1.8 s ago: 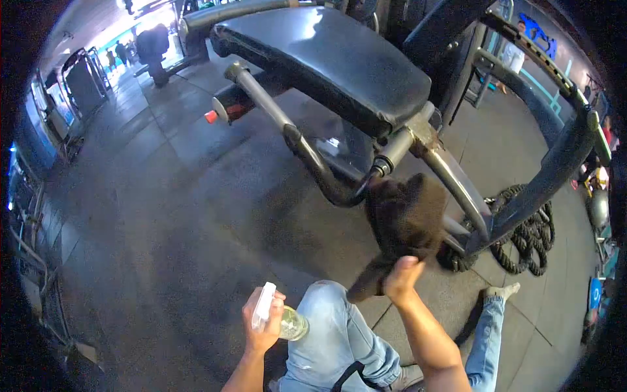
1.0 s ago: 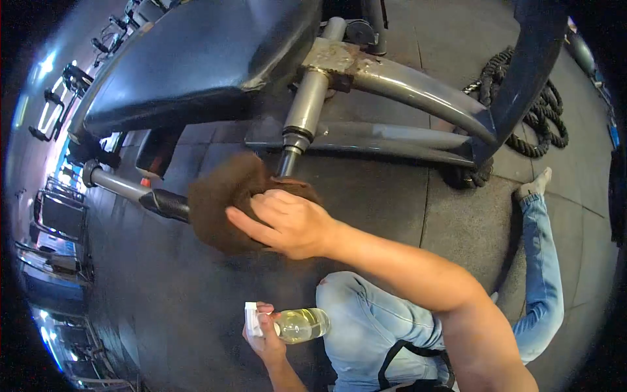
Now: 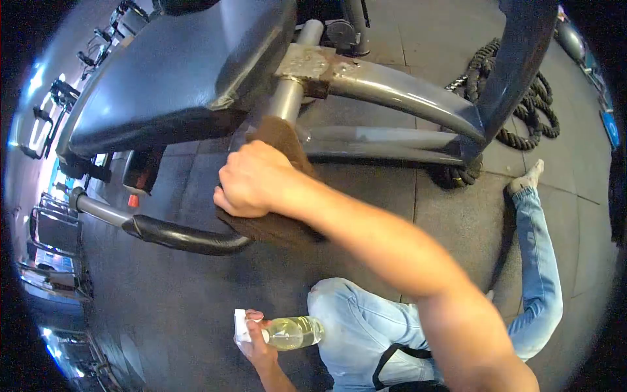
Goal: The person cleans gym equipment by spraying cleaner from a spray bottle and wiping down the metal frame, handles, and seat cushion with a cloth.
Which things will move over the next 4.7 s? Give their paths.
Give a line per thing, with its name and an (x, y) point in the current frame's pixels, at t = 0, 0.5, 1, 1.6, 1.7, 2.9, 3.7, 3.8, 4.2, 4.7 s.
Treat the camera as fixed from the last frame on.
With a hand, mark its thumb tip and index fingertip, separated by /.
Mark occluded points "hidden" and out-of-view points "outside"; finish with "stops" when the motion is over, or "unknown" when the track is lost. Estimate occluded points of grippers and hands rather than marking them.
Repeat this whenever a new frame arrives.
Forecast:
clear spray bottle with white trigger: (284, 332) (283, 339) outside hidden hidden outside (311, 298) (307, 277) (290, 248) (286, 267)
dark brown cloth: (282, 181) (255, 205) (435, 309) hidden hidden (499, 353) (359, 287) (361, 265) (350, 146) (371, 150)
left hand: (249, 322)/(259, 318) (248, 330)/(256, 326) outside/(281, 385) unknown
right hand: (220, 193)/(247, 189) (302, 164)/(280, 161) (435, 289)/(415, 249) unknown

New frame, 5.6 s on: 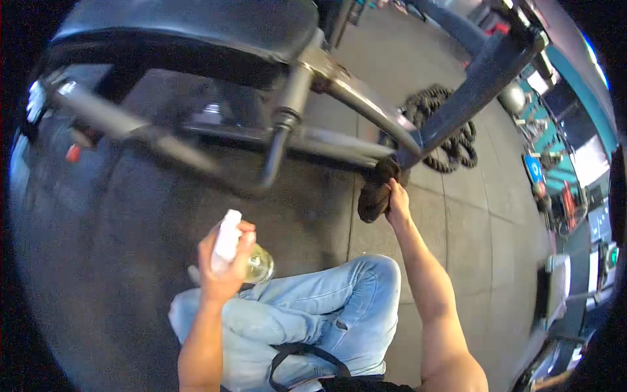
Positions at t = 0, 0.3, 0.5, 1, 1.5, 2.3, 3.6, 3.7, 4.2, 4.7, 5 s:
clear spray bottle with white trigger: (247, 258) outside hidden (73, 360) hidden hidden hidden hidden hidden hidden hidden
dark brown cloth: (377, 191) (293, 126) (175, 143) (139, 141) (171, 166) (49, 159) hidden hidden outside hidden outside
left hand: (246, 238)/(245, 232) outside unknown
right hand: (389, 175)/(383, 174) (321, 98)/(309, 97) (123, 97)/(166, 78) (123, 132)/(152, 115) (169, 150)/(196, 152) (81, 77)/(99, 149) unknown

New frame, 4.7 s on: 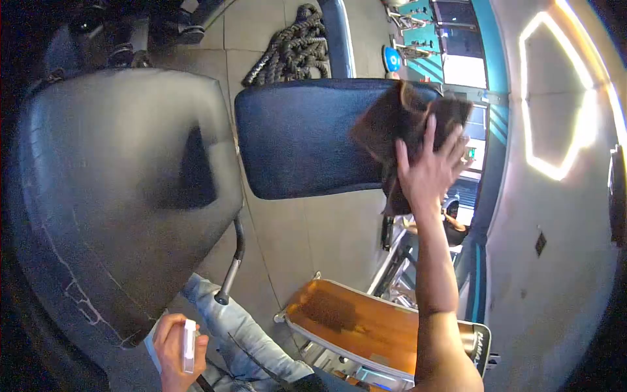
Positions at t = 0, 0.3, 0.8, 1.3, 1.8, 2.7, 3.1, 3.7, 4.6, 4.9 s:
clear spray bottle with white trigger: (189, 343) (204, 338) (194, 330) (203, 339) (193, 364) (202, 370) (288, 342) (357, 328) (332, 296) (326, 299)
dark brown cloth: (404, 132) (307, 112) (420, 115) (284, 107) (264, 176) (262, 142) (379, 196) (425, 153) (241, 182) (240, 196)
left hand: (206, 337)/(194, 332) (222, 335)/(208, 329) (210, 326)/(199, 325) (222, 338)/(211, 334) (206, 360)/(196, 357) (213, 365)/(202, 356) (296, 338)/(273, 335) (361, 318)/(343, 320) (342, 287)/(322, 297) (334, 288)/(314, 297)
right hand: (393, 144)/(425, 117) (283, 95)/(306, 67) (408, 138)/(448, 114) (255, 81)/(281, 76) (241, 189)/(243, 173) (253, 170)/(259, 141) (368, 189)/(376, 180) (437, 140)/(436, 130) (253, 184)/(234, 184) (257, 183)/(236, 178)

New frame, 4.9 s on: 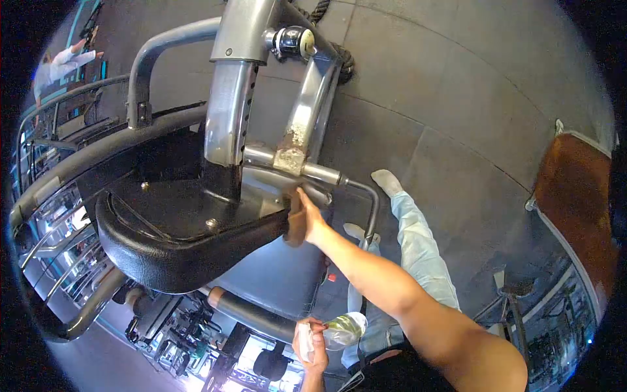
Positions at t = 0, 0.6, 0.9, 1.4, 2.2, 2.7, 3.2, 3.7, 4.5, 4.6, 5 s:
clear spray bottle with white trigger: (337, 332) (334, 345) (329, 344) (330, 352) (335, 355) hidden outside outside (173, 41) stops
dark brown cloth: (295, 218) (216, 269) (128, 249) (246, 220) (166, 257) (202, 249) (225, 244) (242, 240) (289, 356) outside outside
left hand: (317, 332)/(322, 327) (304, 353)/(312, 347) (304, 353)/(312, 345) (316, 362)/(324, 355) (325, 364)/(328, 357) unknown
right hand: (302, 189)/(289, 199) (222, 308)/(213, 273) (115, 245)/(99, 226) (263, 230)/(247, 218) (180, 251)/(149, 247) (301, 257)/(286, 238) (267, 226)/(247, 228) (287, 203)/(267, 199) (275, 351)/(276, 345) outside outside

